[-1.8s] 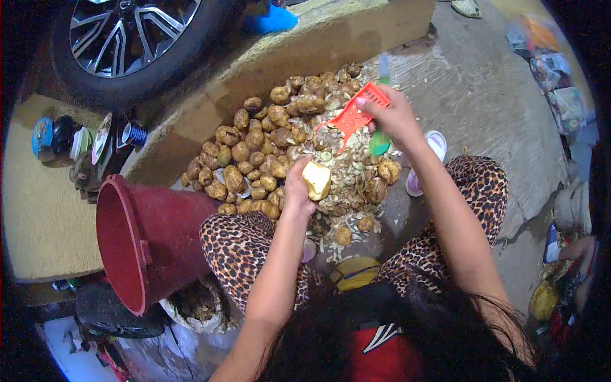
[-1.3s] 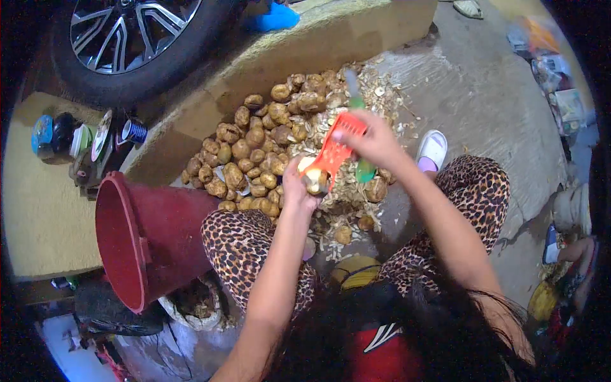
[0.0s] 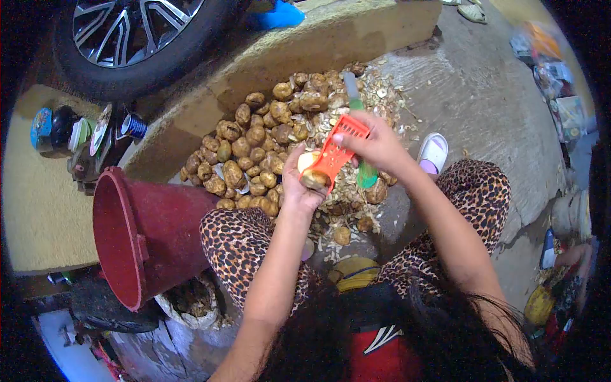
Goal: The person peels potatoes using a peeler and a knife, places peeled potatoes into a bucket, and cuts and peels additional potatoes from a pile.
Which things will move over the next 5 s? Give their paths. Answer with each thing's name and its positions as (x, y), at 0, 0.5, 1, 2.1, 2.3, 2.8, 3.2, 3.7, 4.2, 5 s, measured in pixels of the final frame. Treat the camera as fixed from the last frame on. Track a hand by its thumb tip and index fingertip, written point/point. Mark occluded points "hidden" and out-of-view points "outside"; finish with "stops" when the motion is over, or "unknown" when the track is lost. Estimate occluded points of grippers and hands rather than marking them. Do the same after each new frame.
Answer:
orange plastic peeler: (337, 152) (350, 131) (351, 144) (363, 182) (377, 195) (406, 205) (419, 218) (434, 228) (439, 227) (440, 226)
green-handled knife: (360, 126) (378, 111) (381, 115) (372, 123) (379, 120) (386, 135) (398, 147) (416, 151) (424, 147) (425, 146)
pale peeled potato: (313, 170) (320, 175) (313, 171) (259, 195) (298, 247) (296, 237) (313, 247) (323, 254) (325, 253) (329, 253)
left hand: (298, 142)/(316, 142) (311, 151)/(328, 158) (303, 145)/(323, 148) (215, 171)/(272, 154) (331, 263)/(299, 225) (327, 270)/(339, 276) (347, 288)/(351, 284) (357, 289)/(361, 284) (361, 284)/(366, 282) (367, 283)/(370, 282)
right hand: (337, 138)/(343, 136) (354, 116)/(359, 108) (351, 127)/(355, 125) (347, 172)/(357, 150) (356, 179)/(349, 152) (388, 209)/(376, 191) (399, 228)/(393, 211) (416, 236)/(410, 219) (420, 235)/(411, 211) (418, 234)/(416, 213)

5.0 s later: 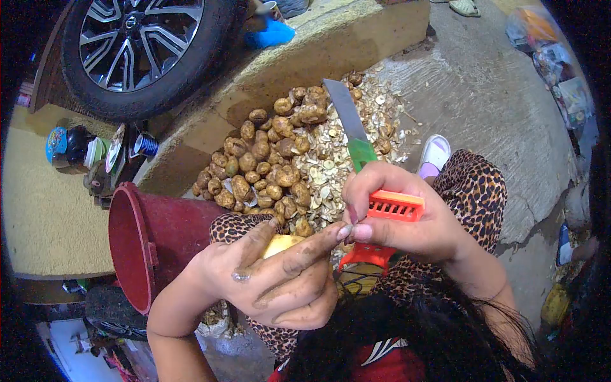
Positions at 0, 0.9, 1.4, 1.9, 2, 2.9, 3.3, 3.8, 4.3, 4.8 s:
orange plastic peeler: (382, 229) (388, 207) (389, 230) (392, 231) (393, 230) (391, 238) (392, 241) (391, 243) (394, 241) (395, 238)
green-handled knife: (362, 154) (381, 134) (377, 159) (377, 159) (377, 159) (377, 164) stops
pale peeled potato: (284, 252) (268, 216) (303, 215) (307, 216) (308, 216) (310, 219) (310, 222) stops
left hand: (319, 281)/(323, 281) (217, 197)/(266, 173) (262, 190)/(311, 175) (264, 191)/(315, 176) (266, 192)/(317, 177) (261, 194)/(315, 179) (257, 203)/(312, 183) (252, 204)/(312, 182) (257, 204)/(314, 184) (259, 208)/(315, 183)
right hand: (355, 237)/(358, 217) (360, 202)/(352, 185) (347, 230)/(337, 212) (348, 233)/(343, 219) (349, 232)/(344, 222) (352, 231)/(345, 219) (350, 236)/(345, 222) stops

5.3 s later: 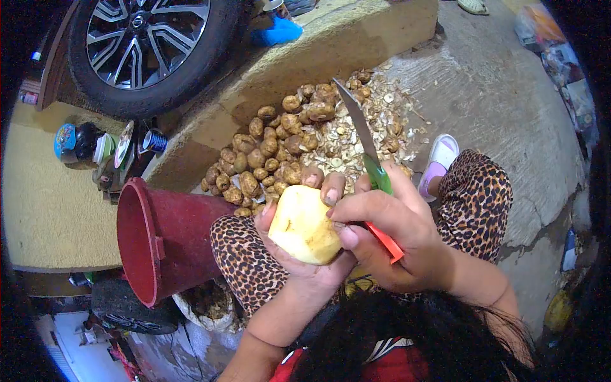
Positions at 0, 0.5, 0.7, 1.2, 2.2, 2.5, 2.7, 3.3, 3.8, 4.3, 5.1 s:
orange plastic peeler: (383, 242) (367, 230) (354, 229) (303, 232) (254, 236) (246, 245) (247, 251) (250, 259) (249, 253) (253, 255) (294, 253)
green-handled knife: (373, 167) (353, 164) (340, 167) (292, 169) (235, 171) (224, 175) (225, 178) (235, 182) (241, 173) (248, 169) (294, 160)
pale peeled potato: (305, 224) (295, 222) (284, 223) (242, 219) (210, 255) (199, 260) (197, 264) (203, 268) (195, 266) hidden hidden
left hand: (256, 207)/(309, 184) (252, 205)/(297, 185) (244, 205)/(290, 186) (214, 197)/(249, 182) (227, 280)/(227, 281) (218, 282)/(219, 286) (218, 289)/(218, 291) (225, 295)/(225, 290) (220, 291)/(221, 291) (235, 321)/(219, 305) (273, 307)/(270, 307)
right hand: (349, 232)/(339, 222) (336, 225)/(327, 214) (325, 227)/(315, 216) (282, 227)/(276, 215) (233, 241)/(240, 219) (222, 253)/(235, 229) (223, 255)/(235, 232) (223, 253)/(235, 236) (227, 249)/(233, 234) (228, 259)/(231, 244) (265, 250)/(273, 235)

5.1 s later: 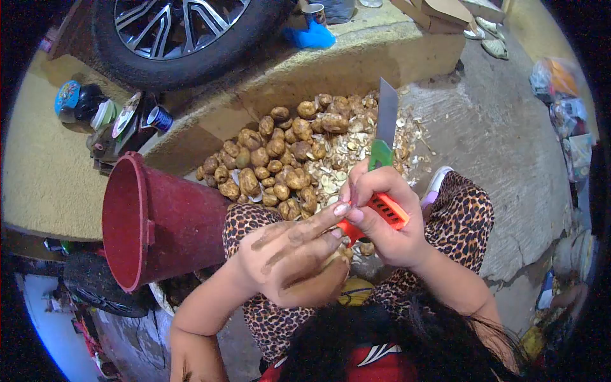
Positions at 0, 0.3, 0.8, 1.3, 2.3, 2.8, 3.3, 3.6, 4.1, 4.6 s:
orange plastic peeler: (371, 218) (384, 205) (366, 176) (342, 177) (312, 152) (337, 134) (344, 154) (341, 163) (364, 159) (358, 165)
green-handled knife: (381, 153) (401, 144) (376, 144) (358, 154) (337, 137) (361, 130) (364, 145) (359, 149) (376, 136) (368, 138)
pale peeled potato: hidden (341, 258) (289, 171) (283, 174) (285, 193) (279, 205) (128, 239) hidden hidden hidden
left hand: (332, 267)/(340, 264) (353, 261)/(352, 248) (270, 150)/(293, 151) (268, 152)/(291, 158) (272, 169)/(293, 175) (267, 180)/(286, 188) (131, 233)/(114, 234) (214, 164)/(205, 151) (294, 216)/(287, 210) (308, 198)/(298, 194)
right hand: (346, 215)/(357, 204) (370, 198)/(375, 188) (356, 145)/(355, 141) (340, 140)/(344, 148) (315, 136)/(320, 131) (338, 126)/(345, 121) (346, 138)/(351, 131) (341, 146)/(348, 141) (362, 140)/(370, 135) (355, 149)/(362, 143)

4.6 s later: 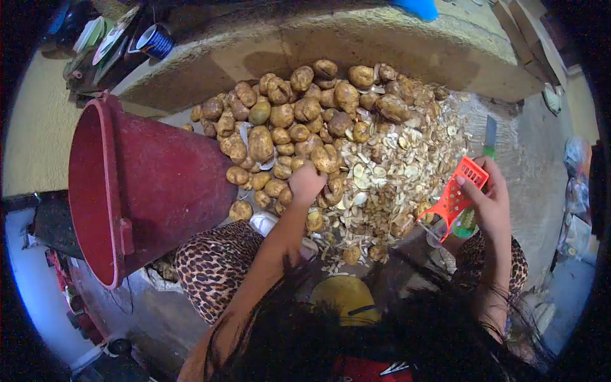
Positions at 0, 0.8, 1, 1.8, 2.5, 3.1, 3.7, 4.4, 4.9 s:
orange plastic peeler: (454, 199) (447, 202) (443, 209) (448, 232) (442, 229) (452, 269) (455, 274) (471, 291) (469, 314)
green-handled knife: (481, 174) (475, 173) (468, 179) (461, 195) (453, 190) (477, 223) (489, 224) (506, 244) hidden
large creased brown potato: (326, 159) (325, 151) (325, 151) (333, 154) (402, 139) (409, 201) (399, 191) (378, 158) (321, 143)
left hand: (325, 179)/(311, 169) (329, 145)/(316, 143) (335, 152)/(317, 147) (344, 167)/(324, 138) (397, 174)/(407, 110) (382, 256)/(403, 148) (367, 155)/(425, 154) (380, 153)/(388, 133) (306, 133)/(334, 123)
right hand: (460, 178)/(468, 173) (452, 184)/(463, 182) (450, 185)/(458, 186) (448, 211)/(454, 205) (439, 212)/(443, 205) (461, 244)/(455, 242) (468, 254)/(463, 249) (477, 302)/(479, 279) unknown

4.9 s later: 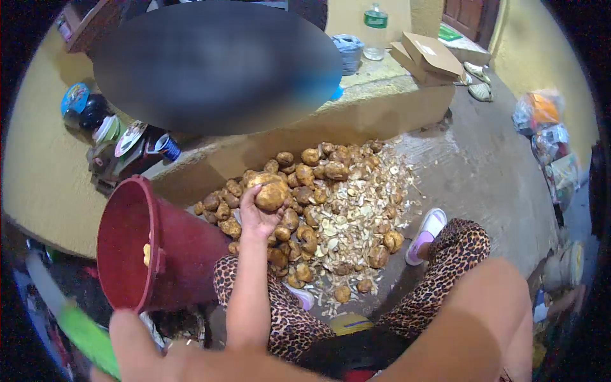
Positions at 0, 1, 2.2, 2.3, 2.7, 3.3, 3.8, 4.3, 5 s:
orange plastic peeler: (347, 225) (346, 245) (337, 237) (337, 237) (337, 237) (332, 236) (328, 236) (327, 234) (337, 214)
green-handled knife: (81, 329) (347, 188) (343, 197) (342, 195) (344, 195) (344, 194) (339, 194) (337, 194) (346, 180)
large creased brown potato: (268, 192) (277, 183) (306, 184) (306, 184) (305, 181) (310, 186) (307, 183) (308, 182) (301, 169)
left hand: (257, 184)/(273, 181) (268, 200)/(277, 179) (291, 176)/(293, 164) (291, 175)/(292, 164) (295, 176)/(294, 161) (306, 177)/(301, 168) (299, 171)/(295, 167) (301, 169)/(297, 167) (290, 160)/(285, 157)
right hand: (217, 365)/(201, 336) (349, 214)/(345, 217) (340, 214)/(339, 220) (341, 213)/(339, 220) (340, 215)/(342, 222) (337, 212)/(339, 222) (333, 211)/(335, 223) (330, 209)/(331, 221) (338, 202)/(344, 201)

